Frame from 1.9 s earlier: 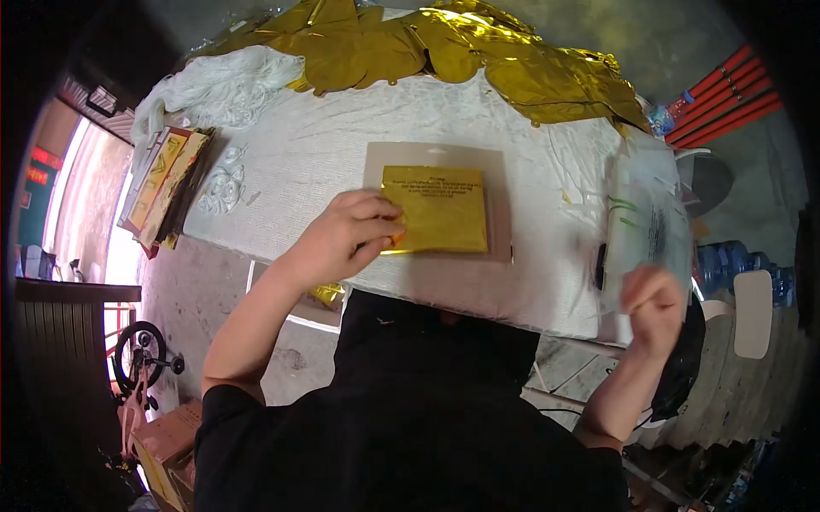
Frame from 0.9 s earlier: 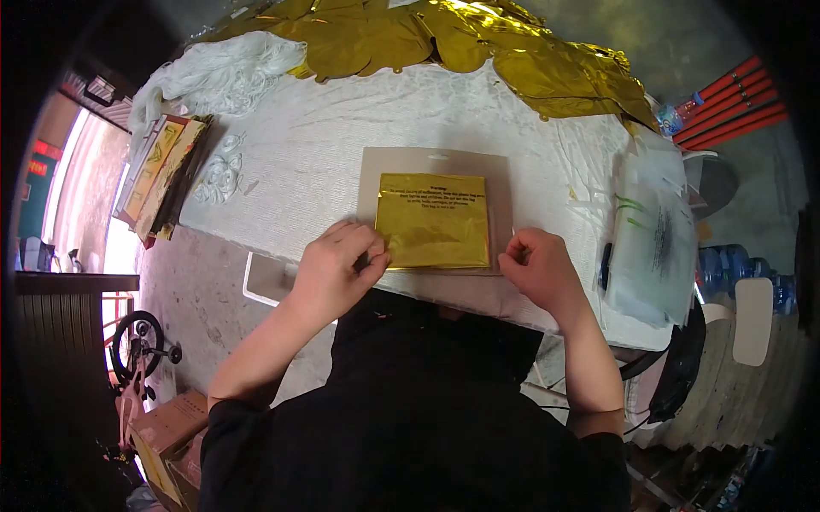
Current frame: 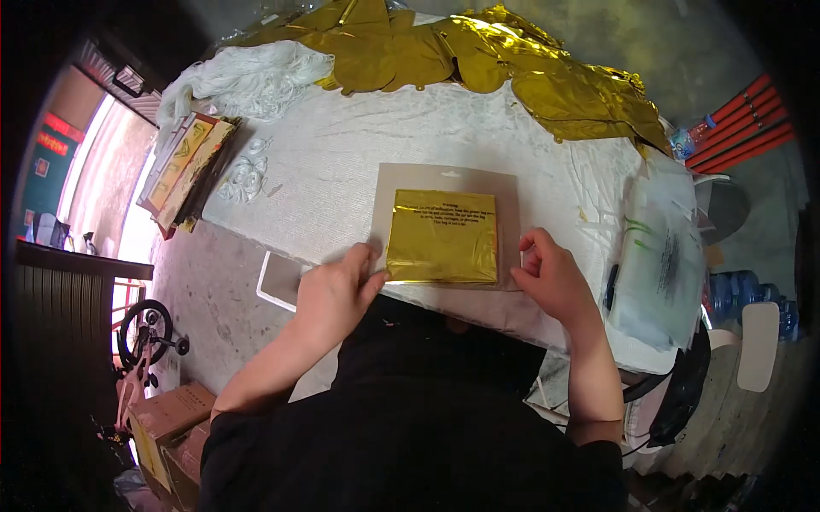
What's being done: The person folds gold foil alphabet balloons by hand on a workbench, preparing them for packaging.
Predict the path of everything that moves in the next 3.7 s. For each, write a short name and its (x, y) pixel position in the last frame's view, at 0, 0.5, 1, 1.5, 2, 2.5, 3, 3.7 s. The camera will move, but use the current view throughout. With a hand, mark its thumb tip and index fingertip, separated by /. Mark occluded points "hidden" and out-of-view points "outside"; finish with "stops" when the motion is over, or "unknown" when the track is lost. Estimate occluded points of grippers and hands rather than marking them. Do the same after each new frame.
clear packet with card and folded gold balloon: (443, 229) (456, 208) (486, 146) (485, 164) (487, 144) (271, 304) (311, 296) hidden
left hand: (382, 275)/(367, 257) (379, 230)/(370, 200) (414, 163)/(424, 164) (412, 181)/(414, 174) (434, 201)/(449, 187) (246, 299)/(254, 293) (291, 303)/(298, 293) (337, 295)/(351, 299)
right hand: (517, 271)/(524, 253) (517, 260)/(531, 243) (535, 224)/(551, 200) (535, 216)/(536, 214) (519, 240)/(516, 224) (524, 236)/(512, 230) (523, 234)/(512, 227) (458, 214)/(453, 192)

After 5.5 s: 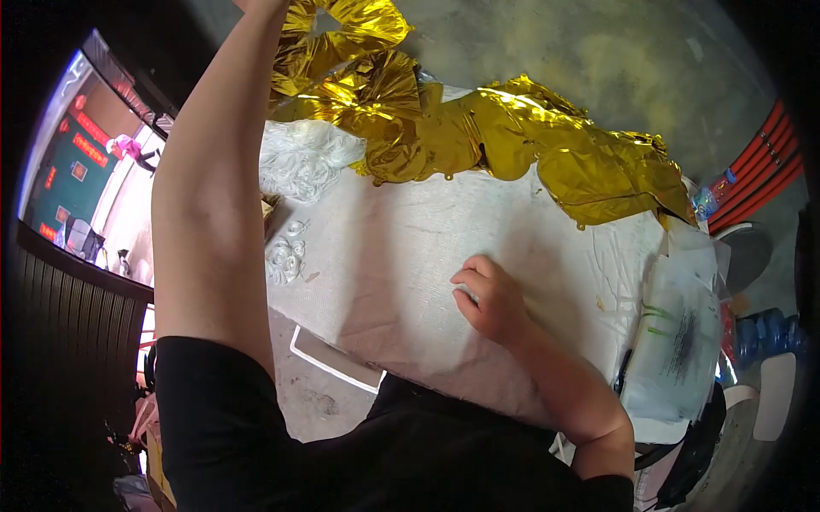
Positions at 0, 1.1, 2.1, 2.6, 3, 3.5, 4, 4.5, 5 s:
gold foil letter A balloon: (359, 83) (379, 197) (355, 86) (346, 132) (387, 153) (459, 173) (493, 260) (474, 287) (456, 287)
gold foil letter balloon: (346, 58) (369, 159) (337, 55) (328, 121) (352, 114) (360, 99) (380, 84) stops
left hand: outside (453, 255)/(449, 254) outside (409, 161)/(415, 144) (362, 159)/(359, 147) (332, 110)/(325, 94) (412, 249)/(413, 228) (380, 315)/(400, 265) (375, 267)/(387, 236)
right hand: (460, 291)/(458, 282) (472, 259)/(469, 264) (424, 163)/(426, 172) (410, 110)/(404, 125) (423, 106)/(418, 111) (614, 292)/(609, 267) (589, 379)/(608, 345) (515, 330)/(529, 295) (514, 308)/(522, 268)

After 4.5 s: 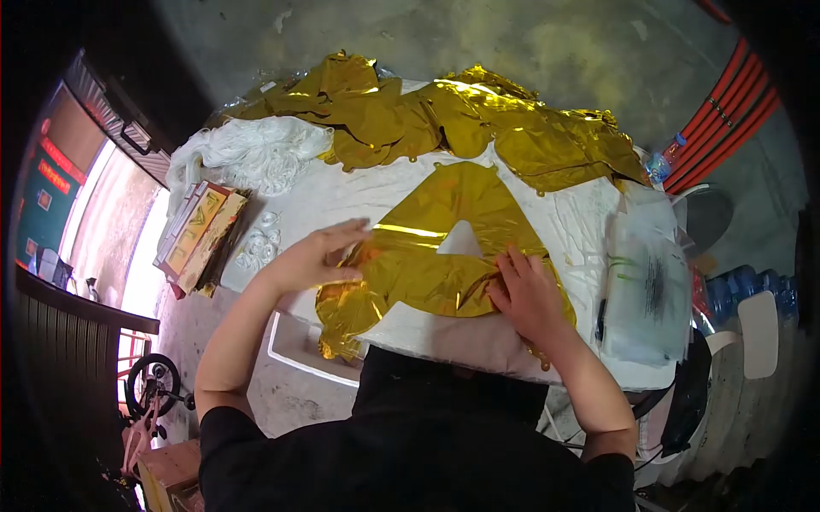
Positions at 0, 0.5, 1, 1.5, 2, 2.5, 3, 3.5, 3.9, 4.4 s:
gold foil letter A balloon: (448, 250) (433, 248) (415, 242) stops
gold foil letter L balloon: hidden hidden (412, 115) (414, 122) (412, 123) (411, 121) (494, 80) (530, 95) (439, 205) (456, 268)
left hand: (361, 289)/(375, 240) (352, 245)/(360, 215) (369, 150)/(363, 144) (369, 147)/(368, 138) (369, 153)/(372, 147) (387, 161)/(393, 145) (385, 163)/(391, 157) (401, 161)/(402, 149) (399, 152)/(405, 135) (428, 201)/(431, 175)
right hand: (492, 290)/(501, 256) (489, 267)/(491, 229) (404, 162)/(410, 154) (420, 152)/(423, 149) (407, 155)/(407, 147) (405, 143)/(416, 150) (589, 4)/(588, 10) (569, 91)/(560, 74) (454, 331)/(451, 316) (444, 243)/(453, 212)

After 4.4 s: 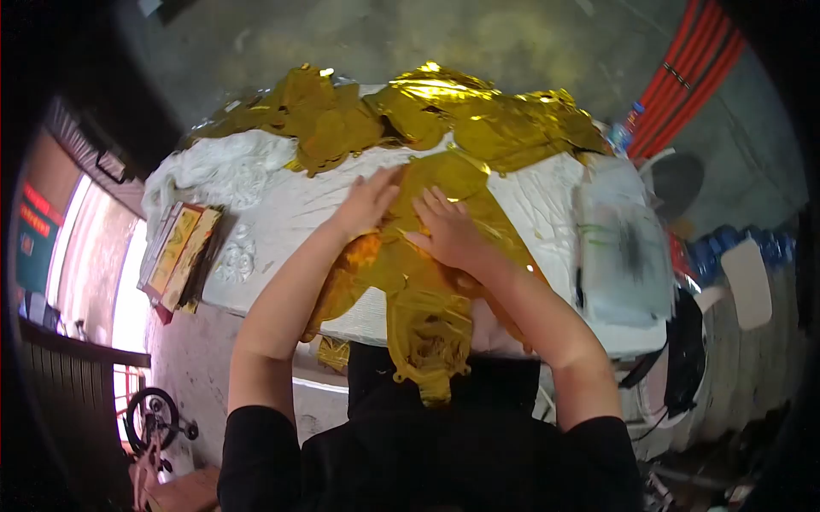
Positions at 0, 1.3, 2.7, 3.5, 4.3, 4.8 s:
gold foil letter L balloon: (427, 256) (438, 264) (409, 256) (414, 254) (413, 260) (428, 246)
left hand: (393, 195)/(393, 170) (381, 230)/(374, 200) (358, 264)/(361, 236) (396, 209)/(398, 194) (397, 214)/(397, 194) (396, 218)/(399, 194)
right hand: (412, 233)/(418, 201) (433, 244)/(444, 203) unknown

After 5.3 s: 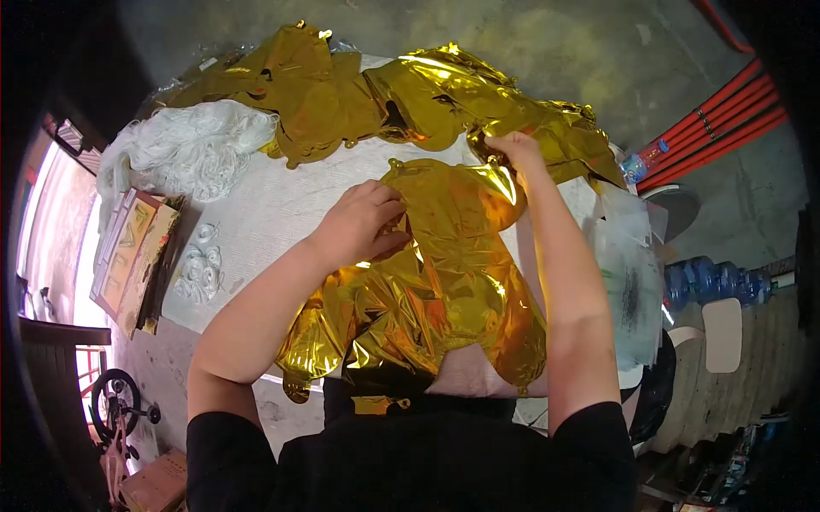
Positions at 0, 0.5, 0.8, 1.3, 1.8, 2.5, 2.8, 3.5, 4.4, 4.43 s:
gold foil letter L balloon: (532, 138) (536, 137) (538, 136) (537, 144) (541, 144) (678, 60) (551, 166) (427, 276) (415, 278) (415, 280)
left hand: (399, 238)/(401, 211) (402, 238)/(401, 212) (401, 238)/(401, 212) (401, 237)/(399, 213) (399, 237)/(401, 210) (395, 234)/(402, 210) (399, 233)/(402, 209) (398, 231)/(401, 207) (389, 221)/(403, 180) (389, 220)/(403, 180)
right hand: (487, 138)/(499, 145) (486, 152)/(488, 149) (480, 146)/(489, 148) (504, 128)/(513, 139) (541, 120)/(539, 119) unknown

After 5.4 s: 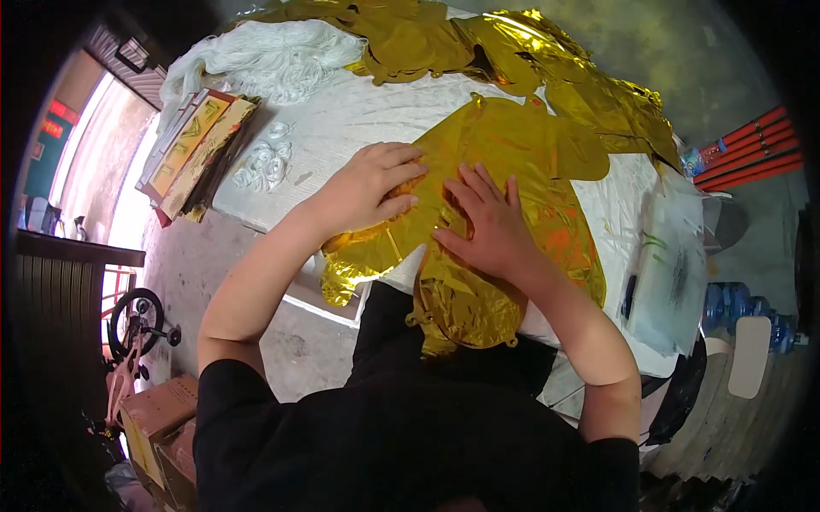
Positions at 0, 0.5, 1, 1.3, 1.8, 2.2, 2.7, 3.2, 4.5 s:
gold foil letter A balloon: (404, 224) (404, 224) (404, 224) (404, 224) (404, 224) (404, 224) (404, 224) (404, 224) (452, 214)
left hand: (408, 200)/(421, 169) (423, 209)/(440, 200) (421, 212)/(439, 202) (422, 212)/(438, 201) (401, 296)/(424, 273) (410, 290)/(420, 279) (411, 253)/(433, 237) (528, 158)/(535, 149) (514, 158)/(525, 150)
right hand: (441, 234)/(453, 184) (464, 224)/(479, 172) (448, 233)/(472, 176) stops

